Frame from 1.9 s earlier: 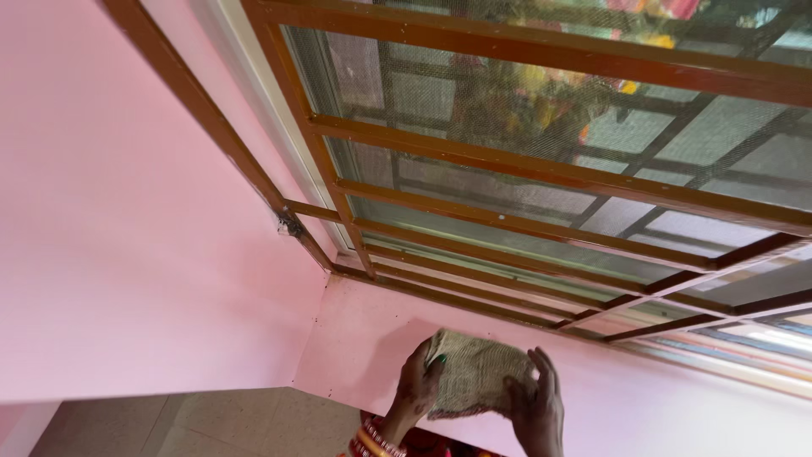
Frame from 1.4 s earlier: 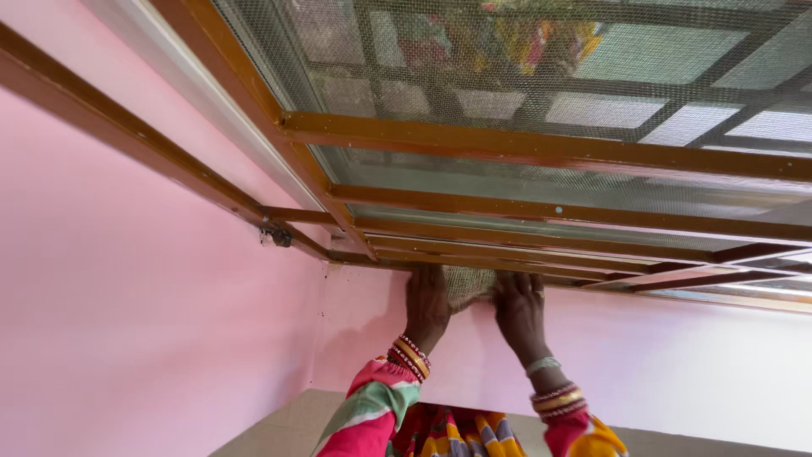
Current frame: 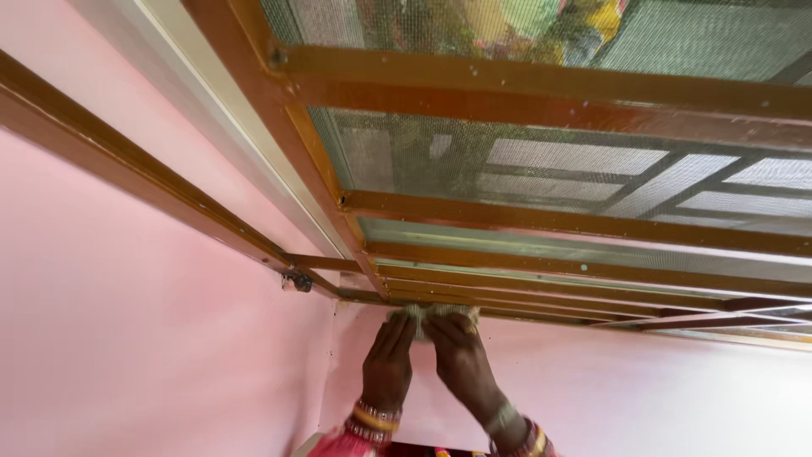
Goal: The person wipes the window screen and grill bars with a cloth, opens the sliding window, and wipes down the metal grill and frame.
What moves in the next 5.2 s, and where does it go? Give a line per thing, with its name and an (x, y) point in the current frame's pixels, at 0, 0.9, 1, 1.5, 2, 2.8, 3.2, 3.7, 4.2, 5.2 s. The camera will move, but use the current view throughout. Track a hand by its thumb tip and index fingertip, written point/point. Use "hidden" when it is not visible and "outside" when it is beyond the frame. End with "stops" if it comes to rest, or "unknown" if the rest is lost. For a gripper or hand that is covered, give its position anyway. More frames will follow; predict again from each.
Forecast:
beige knitted cleaning cloth: (434, 317) (576, 330) (546, 325) (505, 304) (579, 320) (497, 326) (511, 317) (603, 351) (488, 337) (602, 328)
left hand: (402, 344)/(411, 320) (560, 330)/(566, 304) (528, 332)/(529, 306) (483, 319)/(483, 292) (562, 332)/(563, 305) (465, 351)/(470, 324) (488, 331)/(493, 293) (582, 361)/(585, 330) (472, 350)/(464, 318) (590, 355)/(597, 315)
right hand: (445, 343)/(428, 324) (576, 336)/(581, 314) (549, 335)/(547, 314) (516, 320)/(501, 299) (584, 333)/(581, 310) (516, 364)/(498, 347) (525, 333)/(510, 305) (604, 366)/(598, 336) (486, 352)/(476, 334) (604, 353)/(592, 323)

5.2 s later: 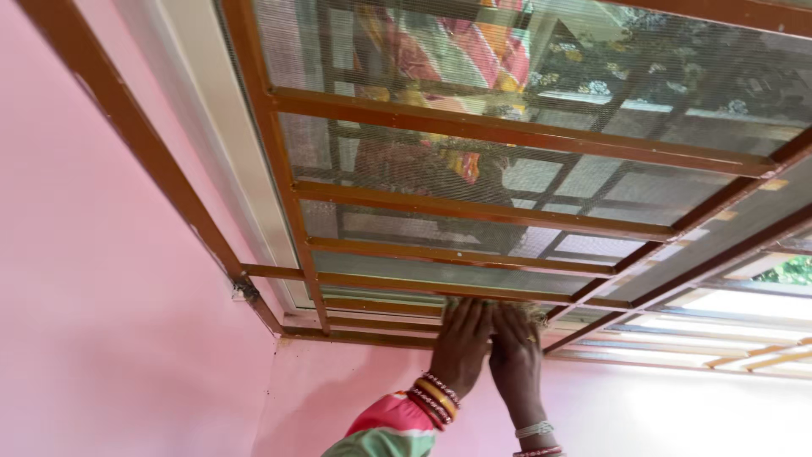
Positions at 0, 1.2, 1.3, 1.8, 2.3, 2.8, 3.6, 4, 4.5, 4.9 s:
beige knitted cleaning cloth: (495, 315) (458, 313) (446, 314) (509, 330) (369, 333) (337, 329) (460, 300) (399, 298) (509, 304) (433, 290)
left hand: (485, 339)/(488, 302) (430, 332)/(441, 301) (419, 334)/(426, 301) (497, 348)/(497, 318) (346, 353)/(343, 321) (315, 370)/(310, 340) (438, 323)/(438, 291) (372, 324)/(372, 283) (488, 325)/(493, 290) (403, 310)/(412, 273)
right hand: (500, 339)/(488, 311) (461, 332)/(457, 306) (447, 335)/(442, 310) (516, 347)/(512, 322) (363, 349)/(354, 325) (349, 342)/(333, 339) (459, 315)/(455, 290) (392, 313)/(378, 288) (506, 325)/(502, 298) (431, 306)/(422, 281)

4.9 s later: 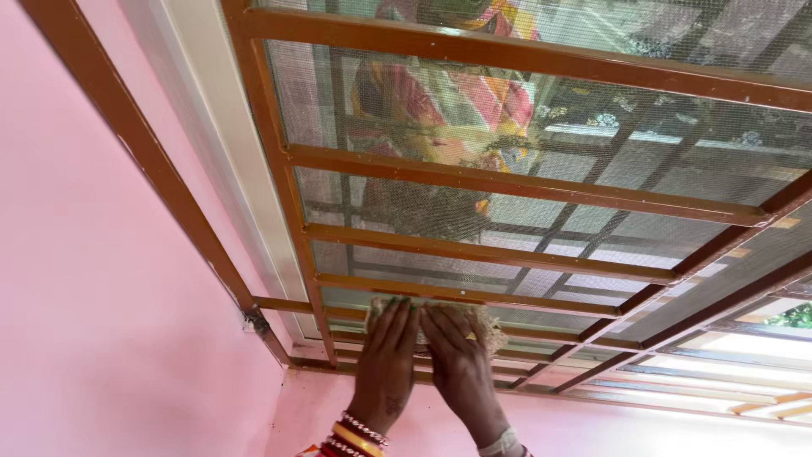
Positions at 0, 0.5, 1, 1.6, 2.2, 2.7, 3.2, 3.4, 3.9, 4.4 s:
beige knitted cleaning cloth: (434, 325) (551, 332) (524, 336) (455, 348) (467, 303) (510, 313) (574, 315) (557, 322) (600, 324) (488, 314)
left hand: (405, 344)/(413, 309) (530, 347)/(540, 315) (492, 349)/(516, 320) (410, 355)/(381, 316) (378, 268)/(393, 272) (374, 269)/(389, 277) (361, 271)/(377, 269) (365, 272)/(374, 269) (342, 262)/(353, 260) (344, 261)/(357, 261)
right hand: (433, 341)/(423, 316) (550, 350)/(547, 322) (524, 356)/(520, 327) (468, 360)/(449, 334) (431, 314)/(409, 278) (476, 327)/(465, 283) (546, 333)/(540, 293) (513, 328)/(523, 293) (564, 332)/(579, 293) (443, 327)/(457, 285)

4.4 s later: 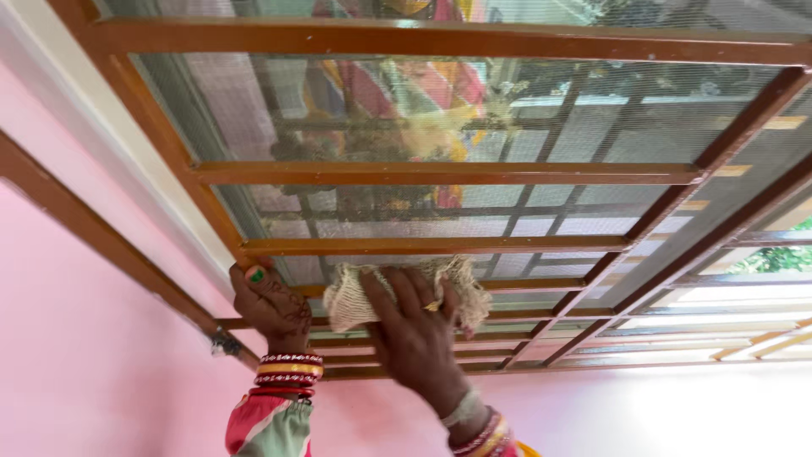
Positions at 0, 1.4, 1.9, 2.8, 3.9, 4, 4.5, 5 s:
beige knitted cleaning cloth: (406, 296) (327, 271) (510, 257) (566, 238) (506, 241) (573, 243) (459, 252) (579, 234)
left hand: (247, 269)/(267, 266) (248, 282)/(272, 259) (260, 231)/(283, 232) (247, 237)/(278, 233) (269, 223)/(302, 224) (266, 219)/(303, 222) (261, 233)/(293, 235) (306, 223)/(330, 218)
right hand: (364, 318)/(368, 272) (266, 288)/(246, 241) (450, 264)/(457, 226) (506, 240)/(527, 206) (477, 253)/(453, 218) (527, 263)/(531, 213) (424, 280)/(402, 237) (566, 252)/(583, 211)

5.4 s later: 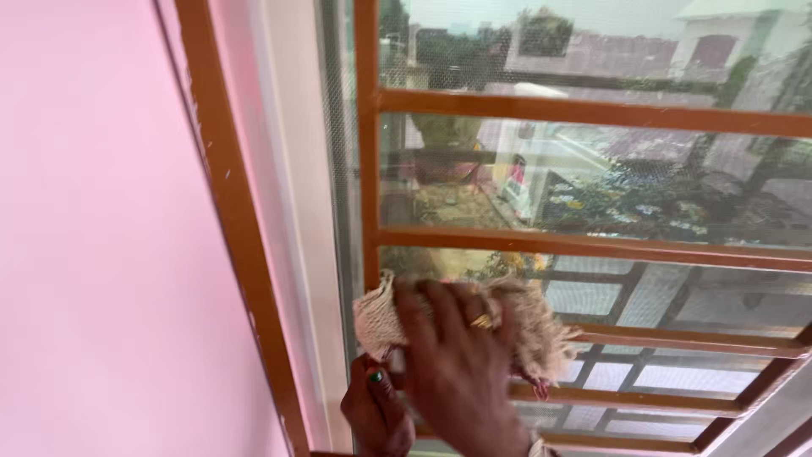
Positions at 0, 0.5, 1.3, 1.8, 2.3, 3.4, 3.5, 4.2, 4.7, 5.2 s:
beige knitted cleaning cloth: (463, 328) (738, 370) (761, 367) (539, 345) (557, 377) (337, 411) outside outside outside outside
left hand: (372, 360)/(389, 365) (360, 356)/(381, 363) (346, 368)/(366, 376) (345, 381)/(364, 381) (355, 378)/(367, 371) outside/(226, 417) outside/(240, 448) outside outside outside
right hand: (400, 345)/(399, 293) (679, 366)/(694, 324) (697, 353)/(716, 318) (520, 363)/(488, 317) (483, 387)/(493, 347) (286, 439)/(249, 434) outside outside outside outside

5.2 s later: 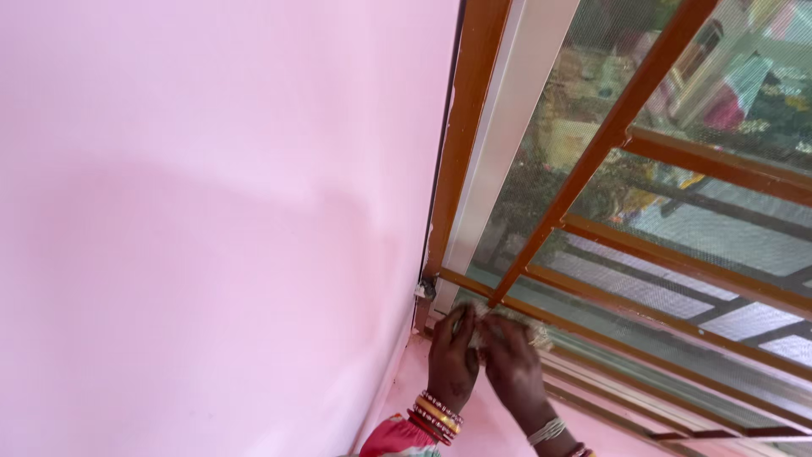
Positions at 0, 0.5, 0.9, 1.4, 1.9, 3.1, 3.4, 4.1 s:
beige knitted cleaning cloth: (500, 328) (485, 351) (486, 217) (541, 115) (501, 276) outside outside outside
left hand: (469, 347)/(471, 310) (461, 368)/(457, 336) (477, 309)/(453, 266) (514, 239)/(489, 183) (495, 353)/(468, 309) outside outside/(777, 435) (773, 456)/(746, 449)
right hand: (492, 345)/(482, 320) (477, 375)/(459, 352) (457, 274)/(447, 240) (511, 170)/(492, 121) (473, 318)/(466, 285) outside outside outside

